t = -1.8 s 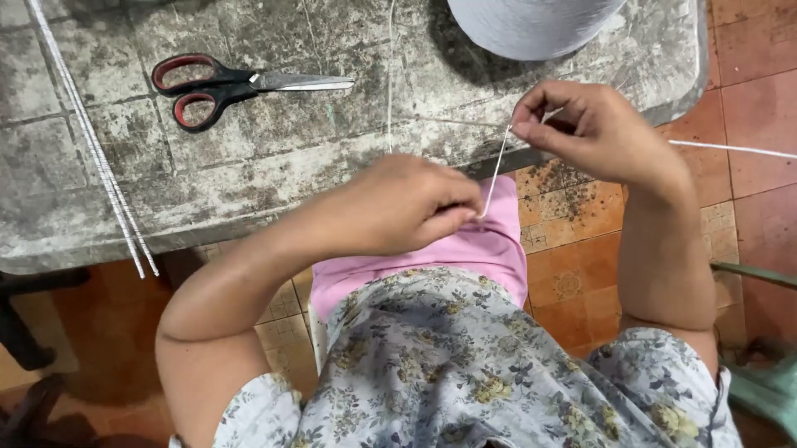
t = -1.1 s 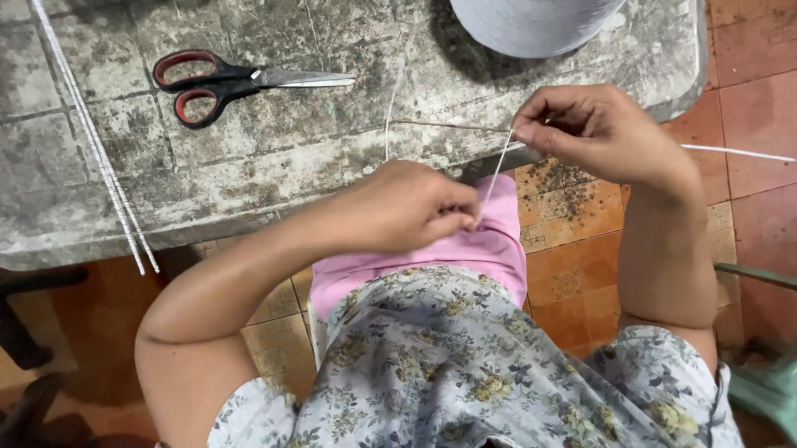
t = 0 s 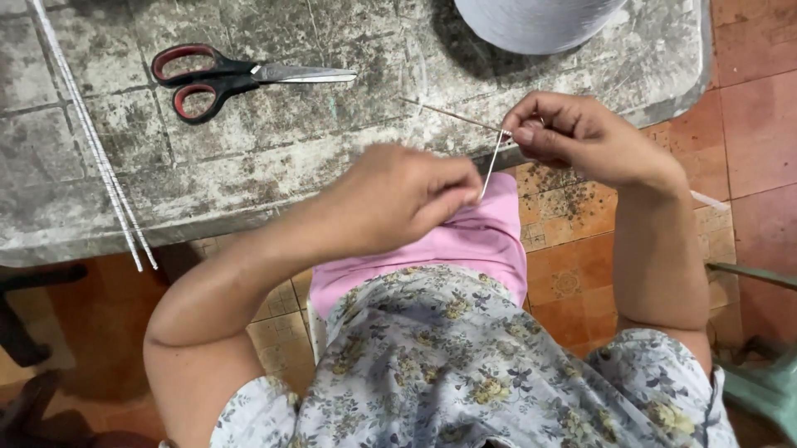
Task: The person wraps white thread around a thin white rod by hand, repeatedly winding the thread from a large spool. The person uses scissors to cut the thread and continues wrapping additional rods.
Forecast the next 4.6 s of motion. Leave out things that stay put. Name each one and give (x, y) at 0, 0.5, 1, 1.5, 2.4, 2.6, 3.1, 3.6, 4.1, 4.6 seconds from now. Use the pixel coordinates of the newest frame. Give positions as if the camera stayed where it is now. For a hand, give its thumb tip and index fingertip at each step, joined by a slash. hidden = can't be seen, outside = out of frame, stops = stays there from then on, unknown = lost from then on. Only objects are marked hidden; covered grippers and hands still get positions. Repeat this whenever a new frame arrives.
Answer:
thin rod wrapped in white thread: (567, 148) (562, 153) (637, 146) (589, 175) (604, 153) (603, 147) (604, 154) (563, 167) (565, 158) (540, 146)
white thread strand: (492, 165) (452, 142) (473, 158) (503, 180) (482, 112) (500, 175) (482, 124) (475, 157) (480, 167) (440, 86)
left hand: (475, 198)/(472, 214) (451, 179)/(457, 182) (412, 161)/(412, 99) (494, 176)/(480, 193) (476, 102)/(481, 115) (486, 200)/(489, 210) (473, 117)/(480, 127) (461, 151)/(462, 161) (445, 204)/(449, 205) (503, 134)/(516, 107)
right hand: (518, 137)/(503, 144) (516, 158)/(501, 157) (579, 129)/(579, 123) (526, 198)/(512, 190) (510, 176)/(499, 177) (512, 150)/(511, 161) (505, 169)/(497, 181) (515, 172)/(501, 183) (513, 139)/(509, 151) (525, 119)/(525, 125)

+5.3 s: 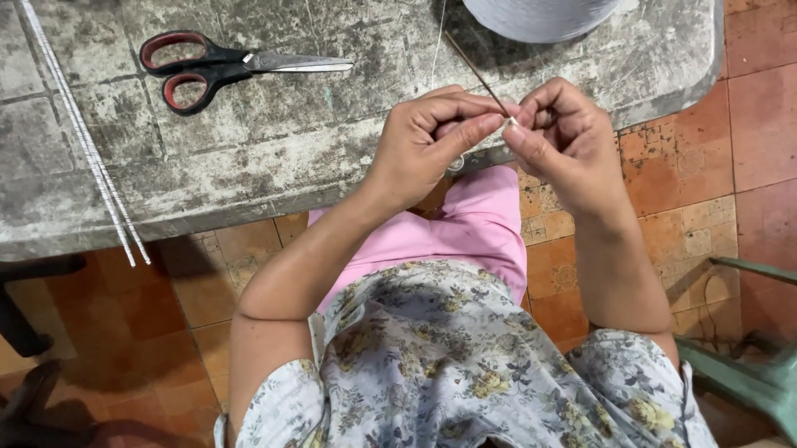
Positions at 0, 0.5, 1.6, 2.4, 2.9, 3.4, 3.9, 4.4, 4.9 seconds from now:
thin rod wrapped in white thread: (529, 143) (499, 138) (491, 124) (499, 122) (496, 135) (504, 136) (513, 107) (487, 117) (479, 121)
white thread strand: (435, 72) (430, 64) (430, 62) (429, 63) (429, 64) (431, 61) (441, 35) (431, 53) (428, 57)
left hand: (498, 125)/(505, 117) (473, 116)/(479, 110) (443, 100)/(449, 90) (436, 101)/(440, 95) (439, 108)/(448, 96) (429, 99)/(436, 93) (393, 80)/(397, 75) (421, 92)/(420, 87) (431, 96)/(431, 94)
right hand: (507, 133)/(526, 131) (505, 111)/(485, 142) (470, 139)/(485, 119) (454, 120)/(478, 100) (471, 110)/(459, 137) (465, 102)/(454, 123) (415, 87)/(419, 62) (433, 98)/(433, 99) (449, 109)/(448, 116)

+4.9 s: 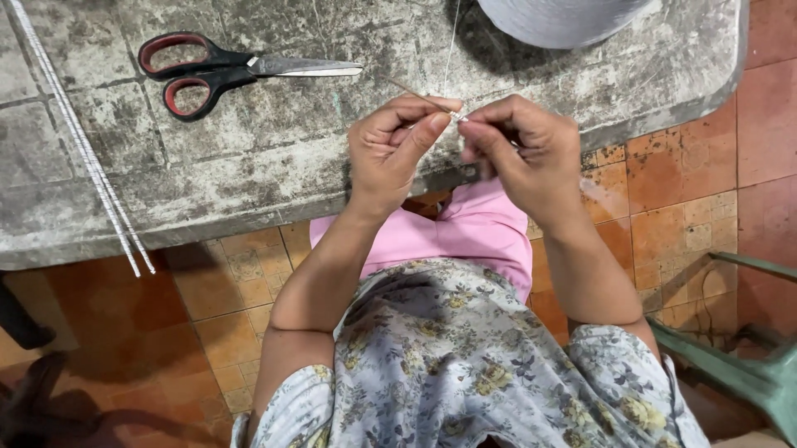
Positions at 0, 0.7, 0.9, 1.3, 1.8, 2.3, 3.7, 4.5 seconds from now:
thin rod wrapped in white thread: (498, 139) (506, 146) (530, 146) (531, 158) (519, 162) (552, 150) (551, 156) (523, 184)
white thread strand: (447, 72) (435, 84) (436, 84) (420, 79) (418, 82) (422, 88) (424, 81) (433, 80)
left hand: (449, 114)/(449, 110) (447, 123)/(446, 115) (445, 122)/(439, 113) (457, 134)/(443, 104) (444, 124)/(447, 110) (449, 131)/(439, 121) (437, 127)/(444, 120) (442, 136)/(452, 124)
right hand: (466, 125)/(465, 132) (446, 132)/(459, 109) (462, 128)/(463, 124) (457, 140)/(461, 134) (443, 158)/(458, 133) (450, 131)/(454, 130) (458, 134)/(459, 133) (469, 138)/(459, 165)

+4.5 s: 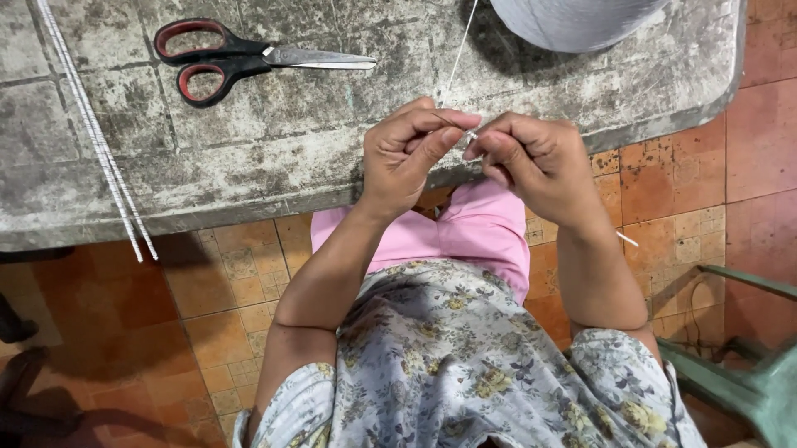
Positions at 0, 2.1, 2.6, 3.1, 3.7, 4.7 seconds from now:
thin rod wrapped in white thread: (536, 177) hidden hidden (682, 191) (536, 194) (542, 208)
white thread strand: (453, 72) hidden hidden (372, 85) (351, 111) (359, 113)

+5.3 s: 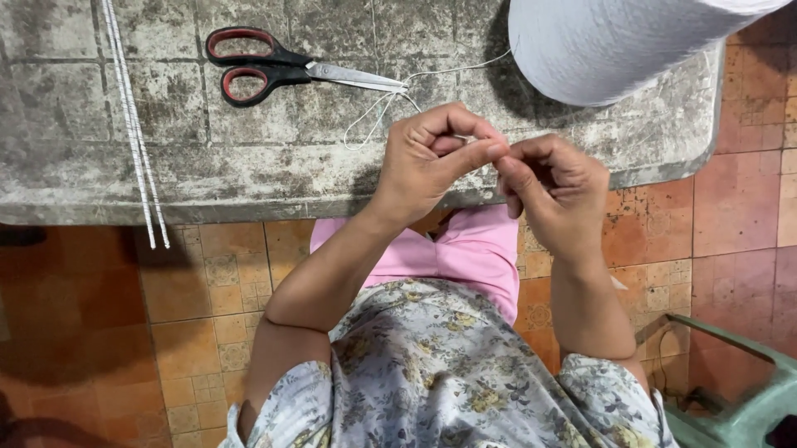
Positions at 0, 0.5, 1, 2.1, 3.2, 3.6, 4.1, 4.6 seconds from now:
thin rod wrapped in white thread: (560, 214) (552, 211) (585, 208) (581, 203) (537, 214) (547, 202) (562, 199) (540, 197)
white thread strand: (415, 105) (415, 105) (426, 129) (420, 128) (421, 116) (418, 109) stops
left hand: (504, 144)/(502, 125) (500, 148)/(499, 128) (495, 178)/(501, 189) (509, 162)/(505, 142) (494, 170)/(503, 173) (463, 134)/(473, 151) (471, 130)/(486, 147) (466, 129)/(481, 143)
right hand: (505, 155)/(504, 159) (501, 156)/(502, 156) (488, 140)/(497, 156) (512, 131)/(517, 126) (511, 135)/(508, 141) (501, 137)/(494, 137) (496, 130)/(494, 133) (490, 135)/(486, 142)

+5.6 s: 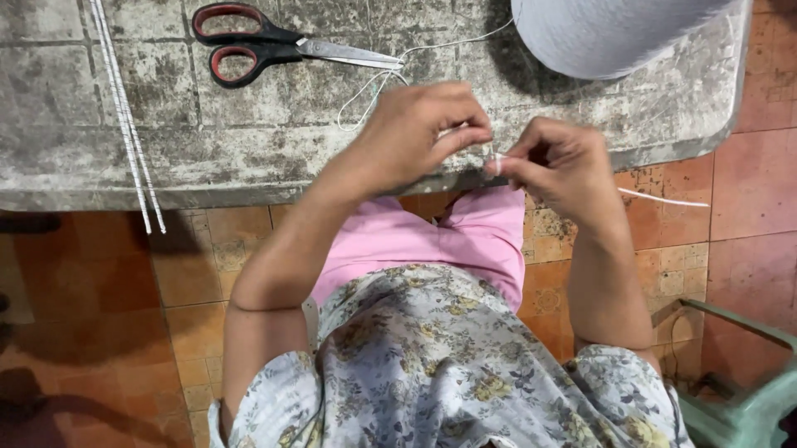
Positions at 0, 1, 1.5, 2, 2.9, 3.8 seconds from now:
thin rod wrapped in white thread: (600, 185) (574, 190) (537, 209) (527, 201) (549, 163) (537, 153)
black and red scissors: (290, 46) (290, 46) (290, 46) (290, 46) (290, 46) (405, 211)
white thread strand: (405, 82) (409, 92) (415, 109) (411, 98) (402, 89) (402, 89)
left hand: (487, 137)/(487, 139) (485, 130)/(484, 128) (487, 147)/(502, 148) (459, 126)/(476, 142) (319, 74)/(338, 16) (409, 249)/(441, 191)
right hand: (499, 156)/(514, 162) (493, 121)/(500, 110) (529, 109)/(521, 108) (518, 121)/(502, 119) (517, 73)/(512, 83) (550, 46)/(564, 49)

